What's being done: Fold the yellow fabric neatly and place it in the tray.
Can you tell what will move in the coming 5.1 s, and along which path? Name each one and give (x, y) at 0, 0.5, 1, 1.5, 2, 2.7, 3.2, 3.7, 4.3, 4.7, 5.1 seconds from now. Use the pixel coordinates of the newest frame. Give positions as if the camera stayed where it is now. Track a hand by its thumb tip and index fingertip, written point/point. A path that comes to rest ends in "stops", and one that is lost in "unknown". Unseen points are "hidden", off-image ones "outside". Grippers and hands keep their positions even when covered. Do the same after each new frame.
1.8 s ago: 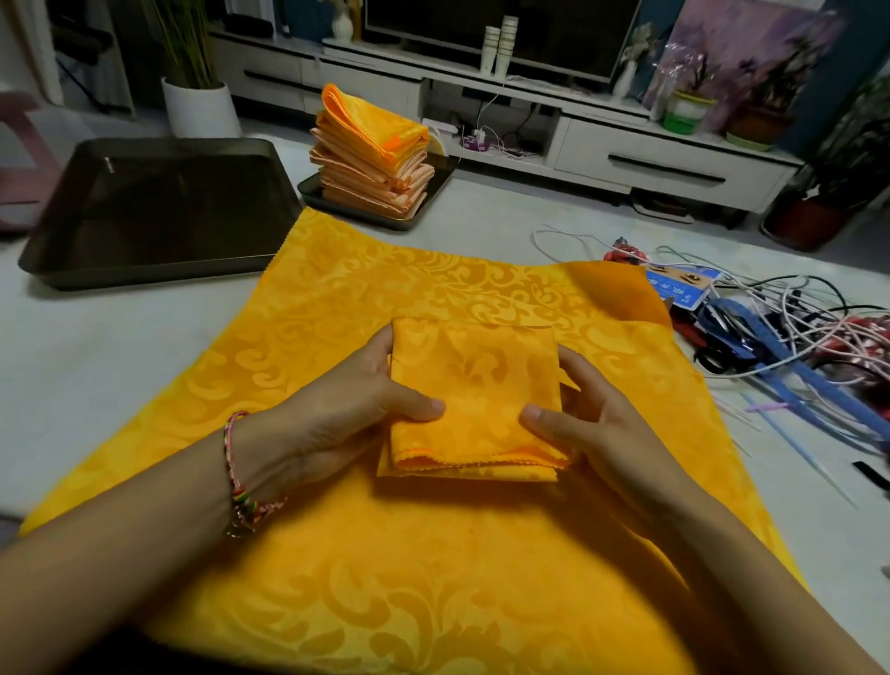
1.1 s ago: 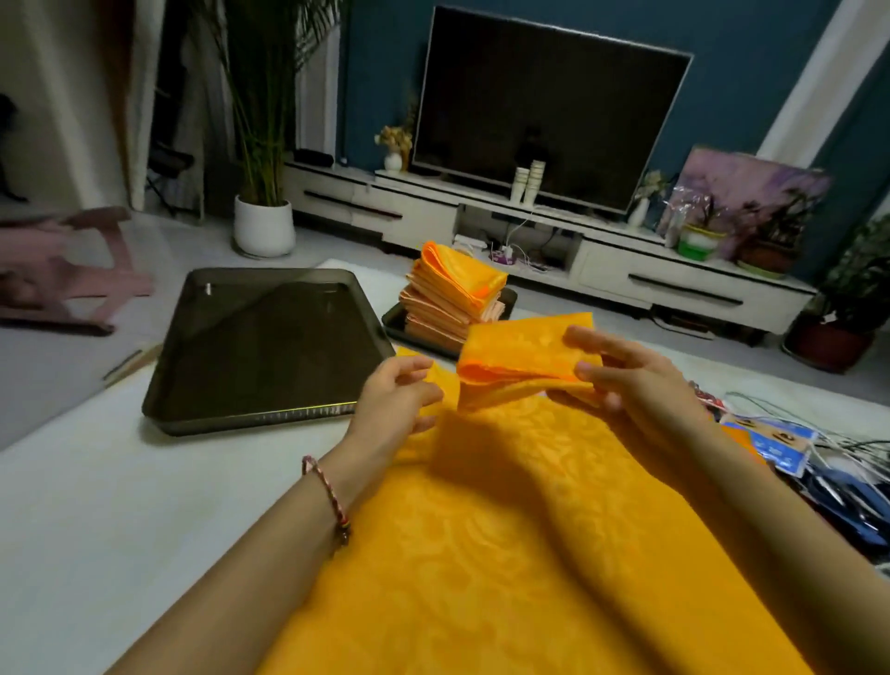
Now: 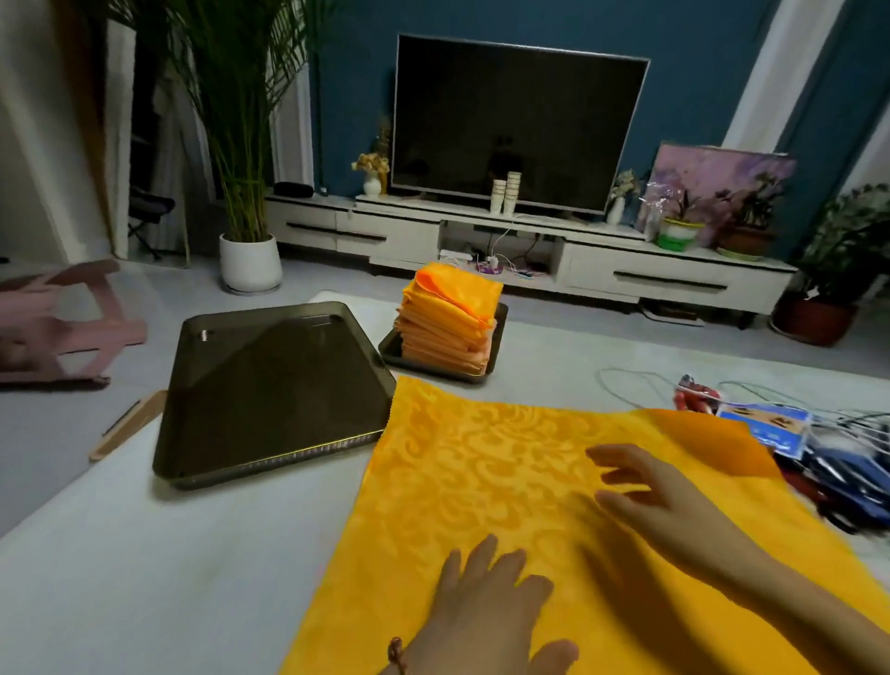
yellow patterned cloth napkin: (570, 543) (624, 626) (654, 652) (694, 664) (674, 662) (649, 599) outside (610, 671) (589, 608) (588, 608) (653, 601)
left hand: (626, 656)/(559, 576) outside/(599, 591) (605, 619)/(591, 564) outside outside (558, 672)/(555, 621) outside (427, 556)/(424, 549) (451, 465)/(442, 457) (448, 457)/(446, 430) outside/(617, 591)
right hand: (594, 498)/(581, 462) outside outside outside outside (778, 630)/(739, 605) outside (806, 589)/(820, 590) (758, 508)/(767, 512) (761, 512)/(765, 479) outside/(592, 609)

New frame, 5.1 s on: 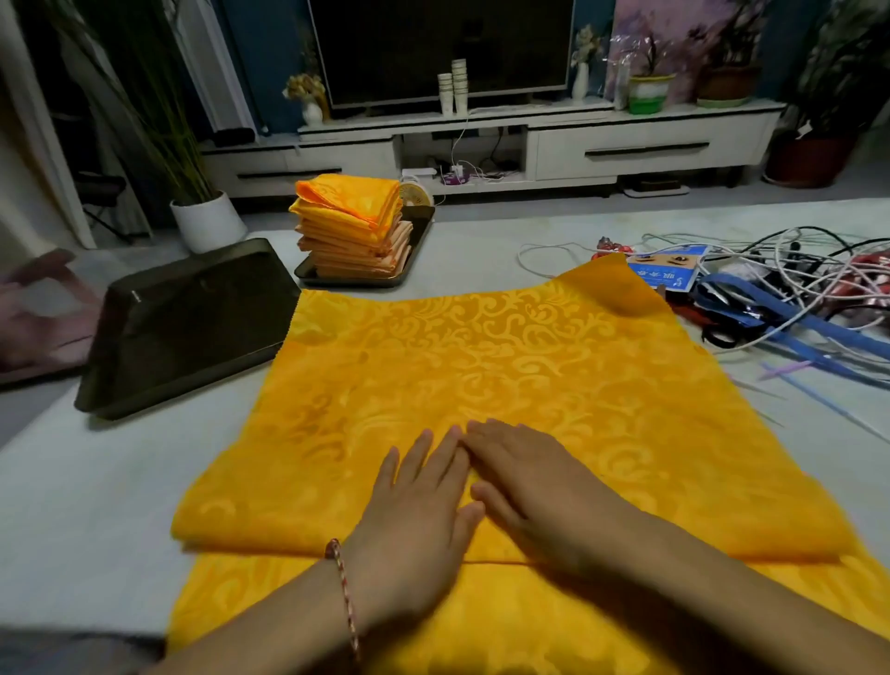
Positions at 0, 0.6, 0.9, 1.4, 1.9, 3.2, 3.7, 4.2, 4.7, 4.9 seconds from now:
yellow patterned cloth napkin: (508, 425) (508, 425) (494, 436) (517, 438) (516, 442) (488, 465) (536, 456) (552, 452) stops
left hand: (493, 497)/(473, 424) (202, 509)/(162, 447) (193, 570)/(187, 530) (319, 485)/(305, 502) (312, 445)/(310, 457) (352, 312)/(375, 321) (617, 515)/(633, 427) (405, 628)/(497, 488) (512, 558)/(523, 492) (532, 535)/(538, 488)
right hand: (462, 487)/(456, 442) (488, 512)/(450, 434) (401, 548)/(388, 476) (429, 552)/(396, 522) (380, 566)/(387, 542) (560, 461)/(531, 442) (615, 420)/(626, 408) (647, 464)/(647, 402) (639, 465)/(641, 411) (660, 436)/(662, 399)

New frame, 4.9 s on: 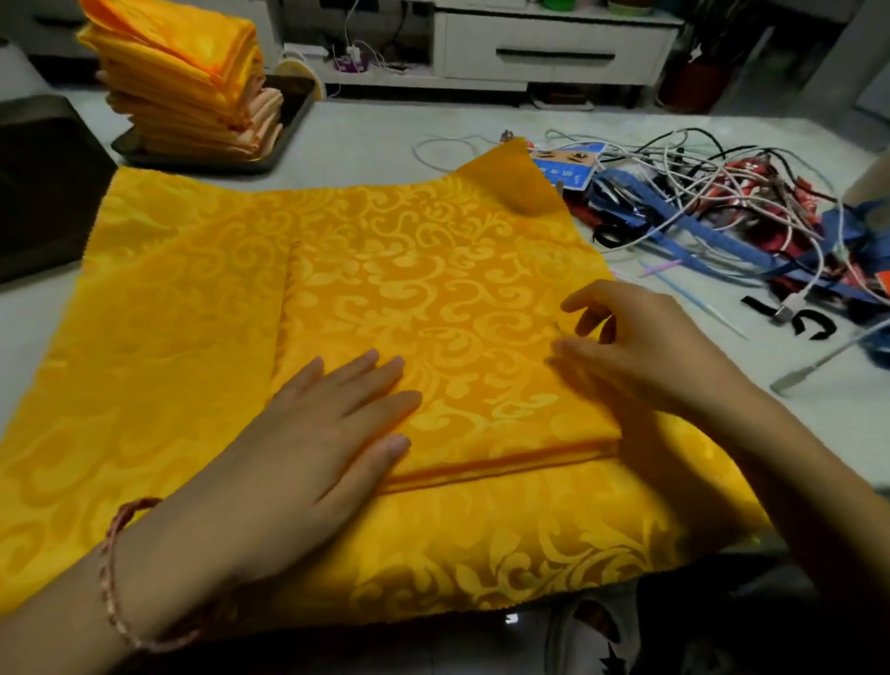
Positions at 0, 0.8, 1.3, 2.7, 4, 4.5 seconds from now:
yellow patterned cloth napkin: (431, 355) (431, 355) (431, 355) (431, 355) (408, 361) (413, 356)
left hand: (409, 436)/(422, 390) (399, 464)/(414, 379) (382, 441)/(363, 389) (285, 502)/(321, 375) (249, 334)/(255, 356) (272, 335)/(240, 307)
right hand: (547, 330)/(551, 294) (490, 419)/(472, 335) (385, 395)/(370, 375) (352, 432)/(339, 351) (490, 303)/(516, 319) (500, 299)/(524, 288)

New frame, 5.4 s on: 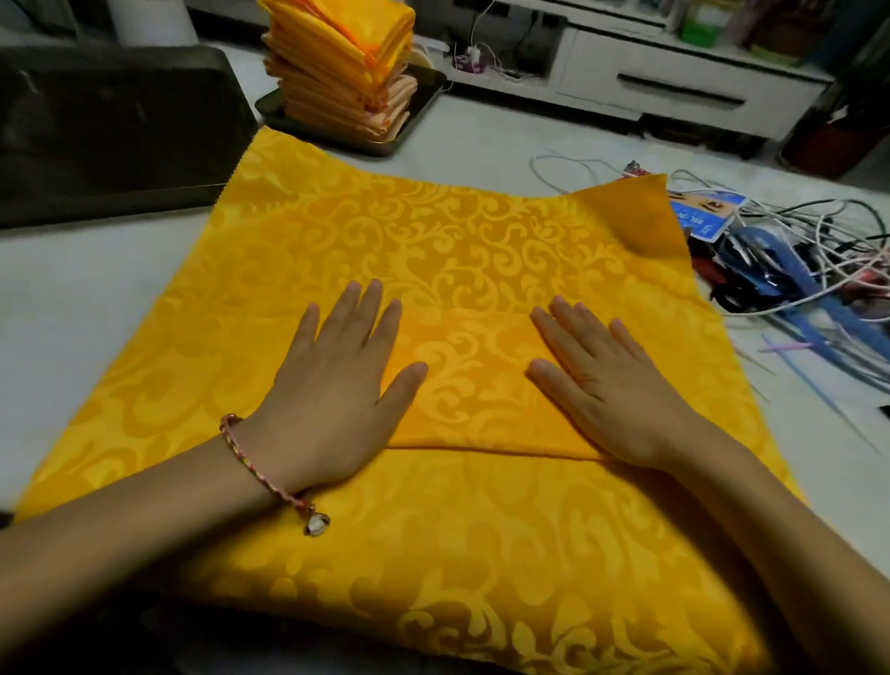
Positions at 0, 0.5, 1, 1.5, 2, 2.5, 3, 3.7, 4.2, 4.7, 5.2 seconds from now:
yellow patterned cloth napkin: (480, 383) (486, 371) (493, 346) (504, 391) (516, 409) (501, 402) (496, 396) (465, 397) (463, 392) (389, 269) outside
left hand: (423, 364)/(394, 282) (410, 328)/(385, 286) (281, 190)/(383, 264) (448, 346)/(461, 366) (474, 339)/(460, 369) (493, 414)/(473, 307) (448, 334)/(458, 387) (450, 396)/(467, 346) (443, 388)/(458, 330) (335, 252)/(353, 211) (219, 94)/(247, 87)
right hand: (530, 364)/(535, 301) (538, 348)/(549, 260) (552, 326)/(532, 327) (530, 306)/(515, 298) (558, 287)/(541, 308) (535, 348)/(517, 332) (526, 346)/(507, 347) (480, 358)/(484, 296) (493, 384)/(494, 319) (445, 278)/(423, 245) outside

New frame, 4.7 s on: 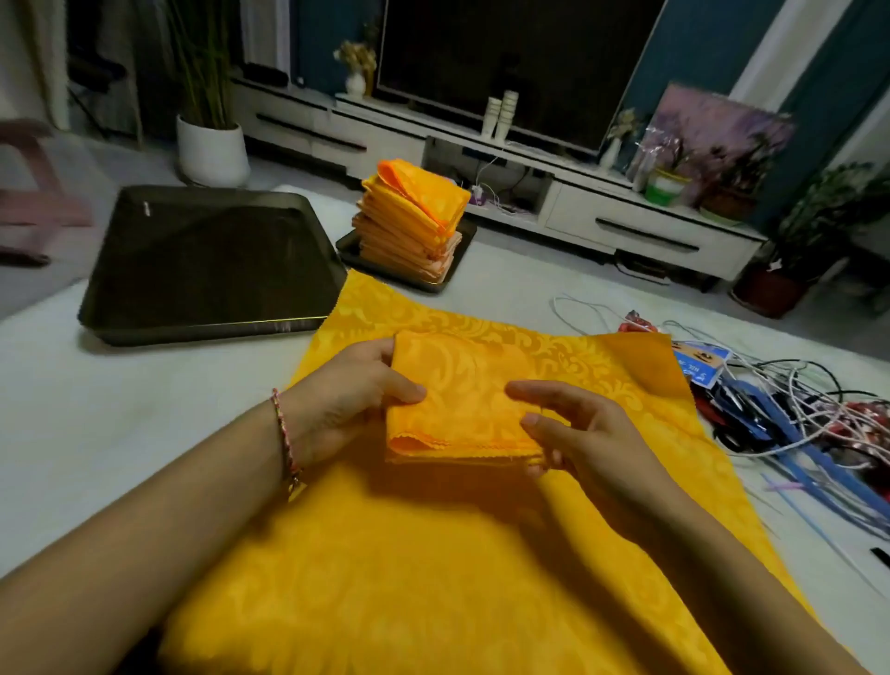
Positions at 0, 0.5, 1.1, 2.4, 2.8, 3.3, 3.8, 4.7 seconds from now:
yellow patterned cloth napkin: (466, 397) (427, 95) (421, 191) (435, 255) (451, 163) (409, 202) (412, 203) (411, 212)
stack of folded napkins: (407, 241) (407, 241) (407, 241) (398, 191) (398, 206) (393, 238) (403, 241) (411, 236)
left hand: (429, 383)/(441, 350) (344, 255)/(363, 250) (360, 283)/(370, 275) (422, 246)/(381, 205) (453, 108)/(433, 104) (399, 182)/(364, 188) (400, 191)/(378, 196) (392, 204)/(395, 193)
right hand: (517, 410)/(503, 385) (465, 110)/(467, 79) (453, 190)/(470, 179) (445, 224)/(454, 223) (448, 97)/(458, 95) (429, 187)/(453, 194) (437, 187)/(453, 212) (410, 204)/(425, 196)

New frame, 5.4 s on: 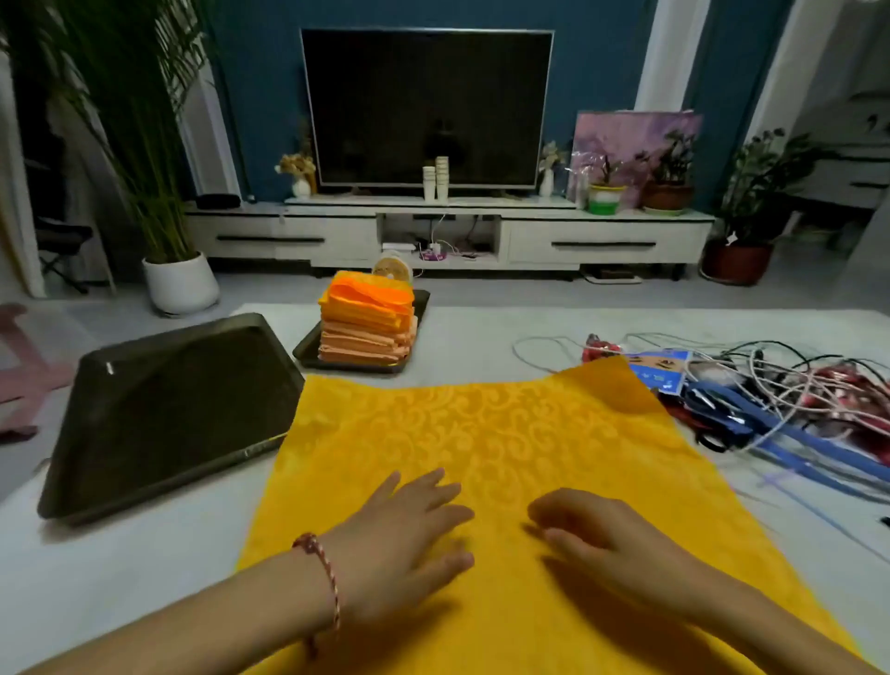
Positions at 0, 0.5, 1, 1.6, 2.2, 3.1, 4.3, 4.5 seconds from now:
yellow patterned cloth napkin: (494, 501) (558, 570) (538, 559) (552, 604) (530, 614) (511, 578) (551, 563) (555, 567)
left hand: (489, 578)/(489, 512) (561, 635)/(529, 534) outside/(547, 640) outside (425, 538)/(416, 532) (420, 454)/(412, 449) (233, 662)/outside (233, 650)/outside
right hand: (538, 533)/(518, 512) outside/(590, 648) (617, 647)/(602, 628) outside (667, 529)/(686, 539) (612, 438)/(602, 438) (507, 640)/(470, 574) (507, 641)/(467, 574)

